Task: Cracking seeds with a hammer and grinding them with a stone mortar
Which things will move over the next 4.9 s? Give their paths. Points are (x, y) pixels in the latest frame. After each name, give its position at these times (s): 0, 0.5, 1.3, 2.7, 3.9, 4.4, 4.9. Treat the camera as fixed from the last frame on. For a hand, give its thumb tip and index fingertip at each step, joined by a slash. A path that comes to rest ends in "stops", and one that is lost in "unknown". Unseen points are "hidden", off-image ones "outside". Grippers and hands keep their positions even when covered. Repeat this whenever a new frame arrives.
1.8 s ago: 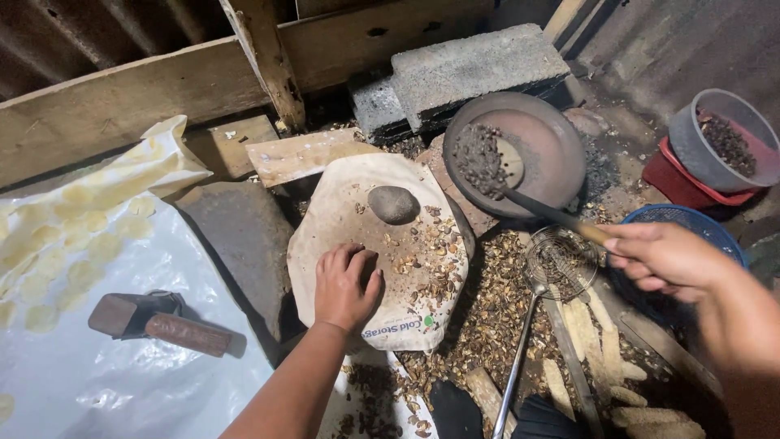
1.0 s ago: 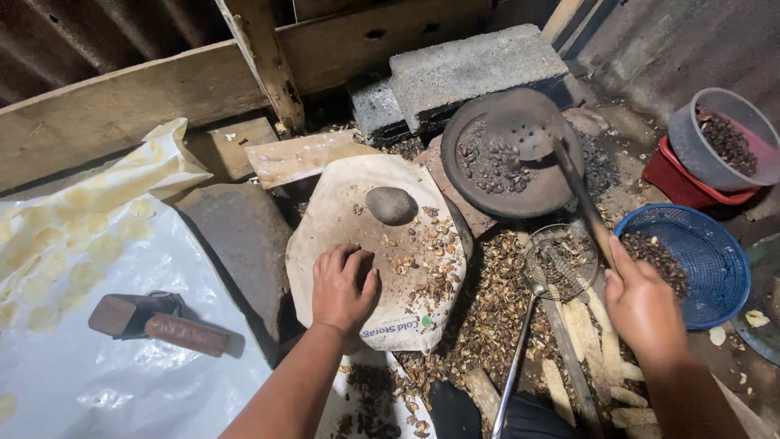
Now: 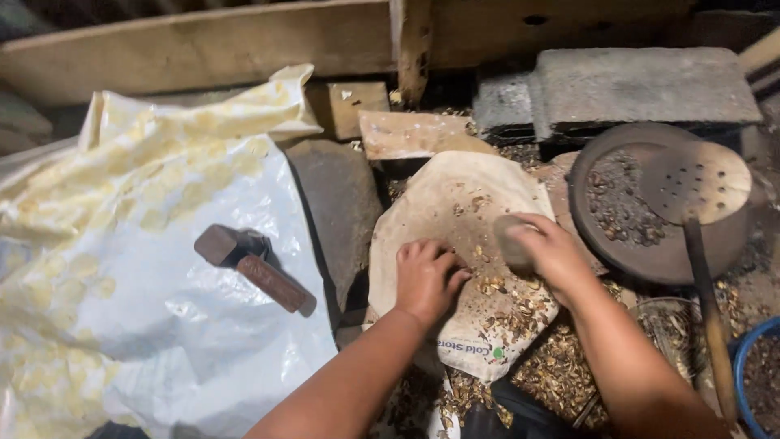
round grey pounding stone: (516, 239) (479, 272) (470, 254) (480, 256) (475, 263) (450, 258) (457, 271)
left hand: (466, 275)/(459, 268) (450, 266)/(459, 251) (447, 265)/(451, 248) (451, 266)/(447, 258) (438, 266)/(438, 256) (429, 269)/(430, 254) (436, 265)/(433, 261)
right hand: (514, 232)/(518, 211) (474, 288)/(479, 259) (467, 270)/(475, 239) (471, 271)/(482, 241) (470, 272)/(480, 246) (451, 277)/(455, 248) (460, 284)/(463, 258)

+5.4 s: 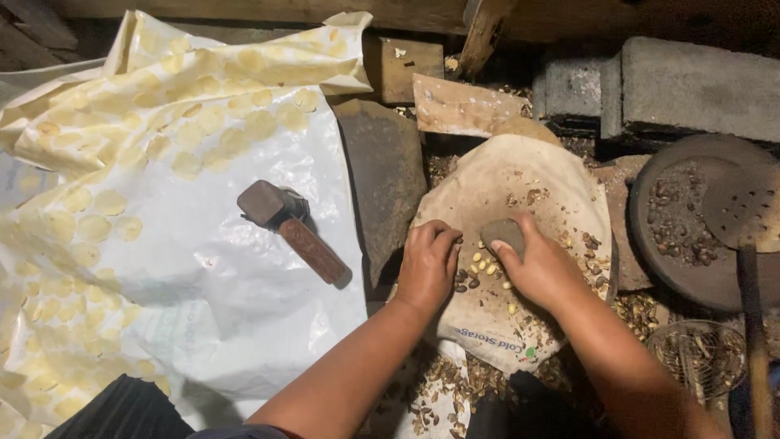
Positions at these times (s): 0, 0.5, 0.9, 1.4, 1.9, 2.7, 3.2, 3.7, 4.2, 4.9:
round grey pounding stone: (502, 238) (488, 248) (501, 245) (484, 248) (503, 249) (498, 243) (492, 242) (527, 235) (525, 228) (525, 228)
left hand: (457, 251)/(460, 241) (461, 260)/(459, 240) (458, 254)/(459, 244) (460, 256)/(461, 238) (455, 252)/(468, 238) (458, 258)/(459, 221) (465, 260)/(463, 247) (460, 258)/(461, 253) (485, 283)/(486, 283) (429, 271)/(432, 270)
right hand: (498, 253)/(509, 228) (485, 266)/(491, 235) (493, 253)/(508, 232) (486, 262)/(495, 232) (494, 251)/(509, 231) (488, 259)/(500, 229) (493, 256)/(501, 231) (530, 262)/(523, 245) (511, 303)/(509, 292) (479, 263)/(480, 250)

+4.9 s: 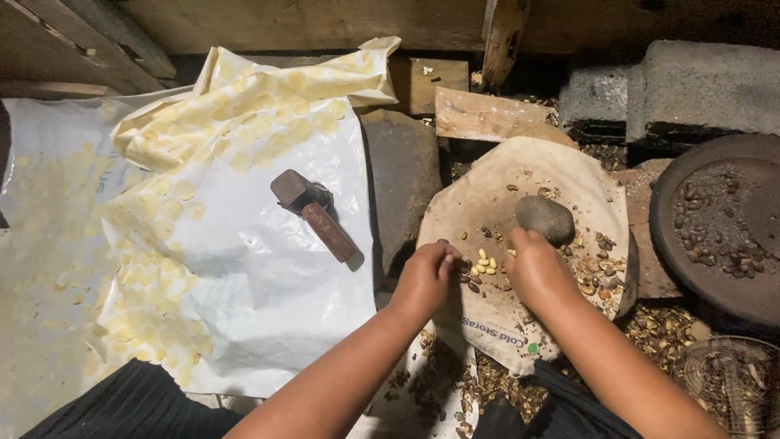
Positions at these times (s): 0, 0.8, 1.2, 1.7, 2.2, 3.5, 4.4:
short hammer with wooden handle: (312, 213) (312, 213) (312, 213) (312, 213) (312, 213) (301, 72) (278, 74)
handful of pale yellow seed kernels: (485, 262) (485, 262) (479, 272) (469, 281) (458, 274) hidden (303, 153)
left hand: (450, 257)/(454, 258) (456, 264)/(454, 264) (442, 258)/(458, 260) (468, 260)/(484, 257) (454, 249)/(473, 245) (355, 142)/(353, 139) (345, 158)/(341, 153)
right hand: (507, 256)/(509, 244) (501, 266)/(503, 256) (487, 271)/(479, 253) (527, 258)/(524, 252) (493, 281)/(496, 257) (352, 108)/(371, 100) (328, 100)/(342, 99)

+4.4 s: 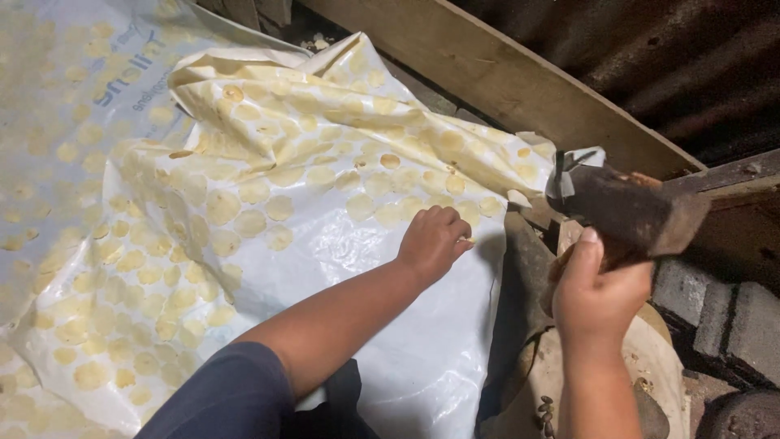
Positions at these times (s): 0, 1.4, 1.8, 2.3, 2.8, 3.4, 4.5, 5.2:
short hammer with wooden handle: (615, 222) (471, 228) (508, 205) (539, 209) (448, 223) (517, 215) (493, 213) (526, 167)
left hand: (465, 243)/(461, 234) (416, 221)/(420, 211) (400, 234)/(405, 225) (423, 234)/(422, 229) (375, 246)/(378, 237) (413, 231)/(406, 228) (390, 239)/(392, 236) (412, 253)/(411, 218)
right hand: (571, 234)/(583, 240) (471, 252)/(491, 256) (488, 225)/(514, 234) (506, 227)/(518, 225) (446, 249)/(468, 252) (484, 244)/(505, 239) (473, 239)/(488, 218) (570, 207)/(555, 207)

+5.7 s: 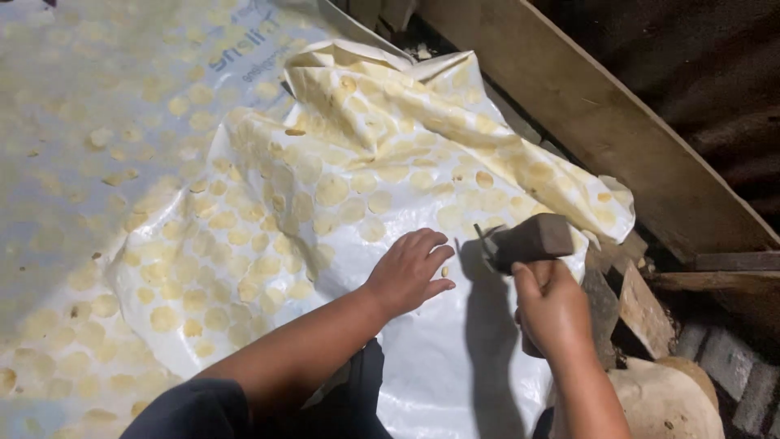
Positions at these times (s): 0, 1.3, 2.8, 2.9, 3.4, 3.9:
short hammer with wooden handle: (531, 251) (477, 246) (458, 237) (458, 239) (466, 248) (461, 241)
left hand: (454, 282)/(454, 244) (414, 249)/(422, 243) (391, 219)/(405, 190) (391, 218)/(405, 190) (473, 254)/(478, 199) (544, 346)/(564, 321)
right hand: (511, 266)/(534, 282) (470, 261)/(489, 270) (446, 253)/(472, 257) (440, 257)/(467, 261) (490, 316)/(566, 276) (484, 333)/(559, 288)

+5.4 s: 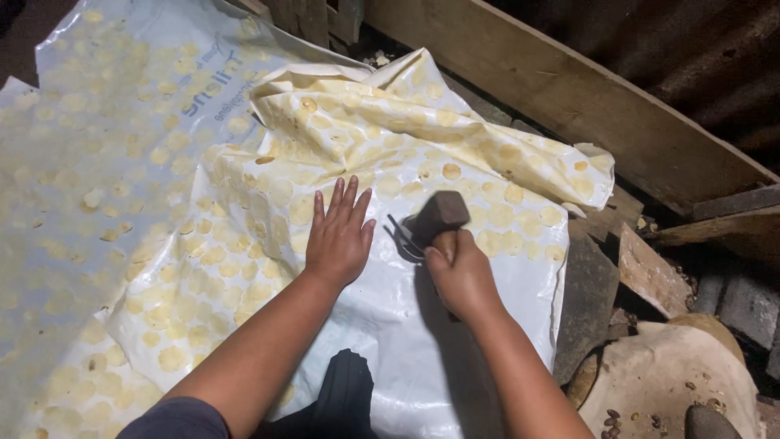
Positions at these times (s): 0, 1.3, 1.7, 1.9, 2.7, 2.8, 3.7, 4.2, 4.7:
round grey pounding stone: (711, 424) (711, 424) (711, 424) (711, 424) (711, 424) (711, 424) (711, 424) (711, 424) outside
short hammer with wooden handle: (439, 232) (569, 286) stops
left hand: (375, 220)/(371, 193) (401, 253)/(379, 205) (368, 263)/(395, 239) (431, 374)/(444, 337) (438, 411)/(457, 376) (436, 409)/(455, 373) outside/(582, 420) outside outside
right hand: (433, 257)/(451, 256) outside outside outside outside outside outside outside outside

